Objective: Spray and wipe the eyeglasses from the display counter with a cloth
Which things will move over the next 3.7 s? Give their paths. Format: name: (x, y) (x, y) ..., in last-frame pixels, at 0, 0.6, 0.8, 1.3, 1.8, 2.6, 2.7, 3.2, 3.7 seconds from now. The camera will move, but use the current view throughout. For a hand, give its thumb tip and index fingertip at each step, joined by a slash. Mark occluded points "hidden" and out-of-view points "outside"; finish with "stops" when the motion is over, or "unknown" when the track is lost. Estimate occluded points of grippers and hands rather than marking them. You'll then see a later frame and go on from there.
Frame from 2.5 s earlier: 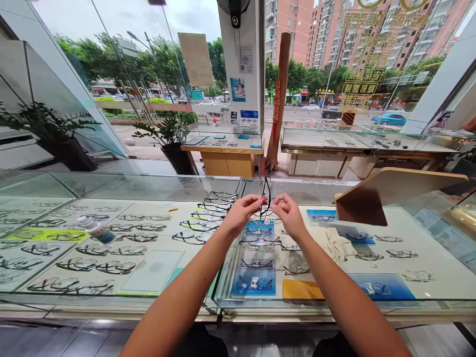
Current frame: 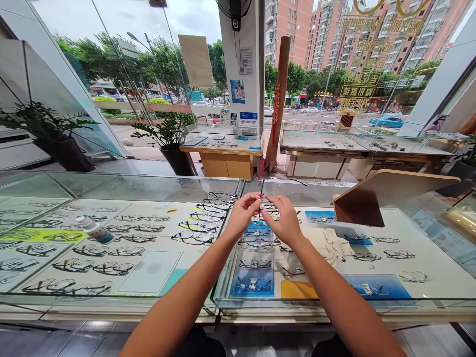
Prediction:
dark thin-framed eyeglasses: (266, 197) (284, 198) (286, 196) (287, 196) (287, 194) (269, 201) (266, 201) (260, 207) (266, 204)
small white spray bottle: (97, 231) (97, 231) (97, 231) (85, 229) (97, 222) (244, 206) (246, 207) (249, 210) (251, 206)
left hand: (264, 200)/(261, 202) (253, 199)/(255, 190) (176, 198)/(145, 183) (125, 220)/(61, 229) (121, 224)/(104, 221) (242, 194)/(249, 208) (247, 198)/(251, 208) (253, 202)/(252, 212) (254, 202)/(254, 212)
right hand: (265, 211)/(264, 199) (274, 204)/(268, 201) (275, 202)/(269, 201) (277, 202)/(271, 202) (278, 201)/(271, 201) (265, 208)/(263, 215) (263, 211)/(260, 217) (257, 217)/(257, 225) (263, 210)/(260, 218)

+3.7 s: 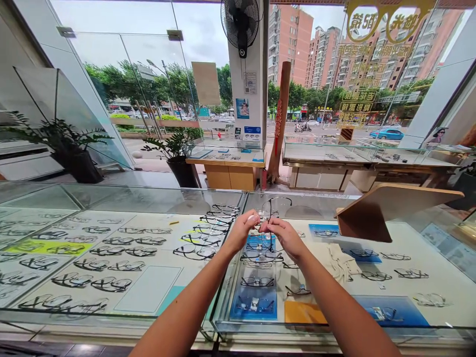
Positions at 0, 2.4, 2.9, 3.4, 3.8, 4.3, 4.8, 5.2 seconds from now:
dark thin-framed eyeglasses: (270, 218) (312, 202) (308, 200) (317, 200) (292, 205) (269, 217) (269, 218) (266, 220)
small white spray bottle: (255, 220) (245, 223) (245, 223) (245, 223) hidden hidden hidden hidden
beige cleaning cloth: (342, 264) (342, 264) (352, 263) (315, 248) (264, 223) (255, 226) stops
right hand: (267, 224)/(264, 232) (310, 204)/(304, 208) (303, 203)/(297, 207) (317, 204)/(310, 210) (292, 206)/(286, 211) (267, 221)/(262, 227) (266, 219)/(264, 227) (262, 225)/(260, 234)

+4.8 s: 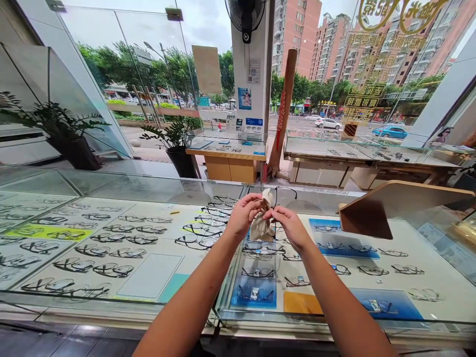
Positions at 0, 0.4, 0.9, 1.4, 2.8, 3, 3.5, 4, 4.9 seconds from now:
beige cleaning cloth: (262, 218) (262, 220) (264, 215) (264, 213) (271, 218) (271, 218) (272, 217) (273, 218) (276, 221)
left hand: (262, 202)/(262, 199) (266, 202)/(262, 200) (269, 203)/(269, 205) (271, 205)/(268, 209) (270, 211)/(272, 201) (272, 208)/(268, 210) (272, 210)/(271, 205) (265, 201)/(270, 203) (269, 203)/(267, 210)
right hand: (271, 212)/(268, 219) (267, 218)/(264, 226) (270, 213)/(265, 222) (268, 214)/(265, 226) stops

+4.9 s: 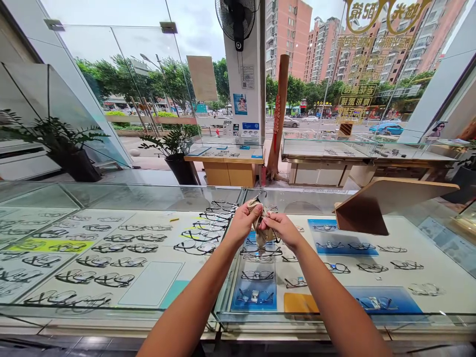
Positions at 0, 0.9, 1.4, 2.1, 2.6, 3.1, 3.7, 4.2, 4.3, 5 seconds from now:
dark thin-framed eyeglasses: (266, 213) (266, 211) (267, 209) (275, 204) (279, 207) (274, 208) stops
beige cleaning cloth: (263, 222) (264, 221) (264, 220) (267, 218) (271, 226) stops
left hand: (263, 206)/(262, 213) (265, 211)/(267, 206) (266, 209)/(267, 201) (255, 198)/(262, 199) (266, 208)/(273, 219) (274, 215)/(280, 219) (274, 211)/(278, 208) (273, 212)/(278, 219) (275, 214)/(277, 220) (276, 214)/(277, 209)
right hand: (262, 218)/(262, 229) (267, 215)/(265, 226) (267, 214)/(264, 222) (279, 206)/(272, 211) (281, 203)/(273, 208) (275, 206)/(267, 209) (279, 203)/(271, 207) (277, 204)/(268, 208) stops

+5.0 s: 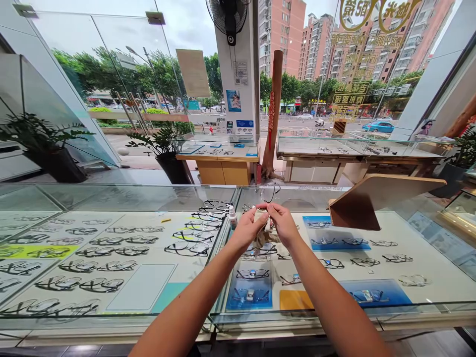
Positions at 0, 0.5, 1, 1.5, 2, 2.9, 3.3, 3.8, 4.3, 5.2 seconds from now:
dark thin-framed eyeglasses: (268, 207) (268, 208) (267, 209) (288, 196) (284, 199) (292, 195) (278, 168) (291, 179) (290, 178) (268, 161)
beige cleaning cloth: (264, 228) (262, 229) (263, 228) (269, 236) (277, 241) (322, 246) stops
left hand: (270, 213)/(271, 207) (267, 212)/(271, 206) (266, 211)/(271, 206) (267, 224)/(266, 226) (266, 236)/(261, 236) (286, 233)/(291, 226) (259, 185)/(254, 160) (279, 191)/(273, 160) (281, 190)/(271, 164) (256, 169)/(241, 149)
right hand: (267, 204)/(259, 208) (267, 205)/(263, 210) (266, 206)/(261, 209) (289, 193)/(284, 195) (284, 195)/(280, 197) (289, 195)/(283, 195) (284, 173)/(280, 183) (295, 179)/(296, 192) (295, 177)/(292, 186) (285, 172)/(293, 152)

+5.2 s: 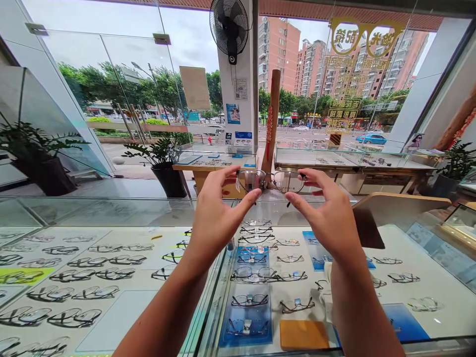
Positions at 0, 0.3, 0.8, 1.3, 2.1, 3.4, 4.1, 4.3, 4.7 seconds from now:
dark thin-framed eyeglasses: (271, 181) (273, 182) (272, 183) (269, 181) (268, 175) (266, 173) (269, 174) (270, 174) (279, 186)
left hand: (258, 190)/(243, 168) (261, 191)/(245, 172) (267, 192)/(243, 177) (265, 190)/(239, 170) (259, 189)/(238, 165) (257, 187)/(233, 165) (261, 187)/(238, 166) (261, 187)/(240, 166) (273, 198)/(259, 173)
right hand: (289, 193)/(297, 172) (289, 192)/(298, 172) (293, 192)/(298, 171) (287, 190)/(295, 168) (285, 189)/(294, 166) (305, 171)/(297, 162) (304, 172)/(290, 167) (305, 173)/(299, 164) (284, 187)/(280, 188)

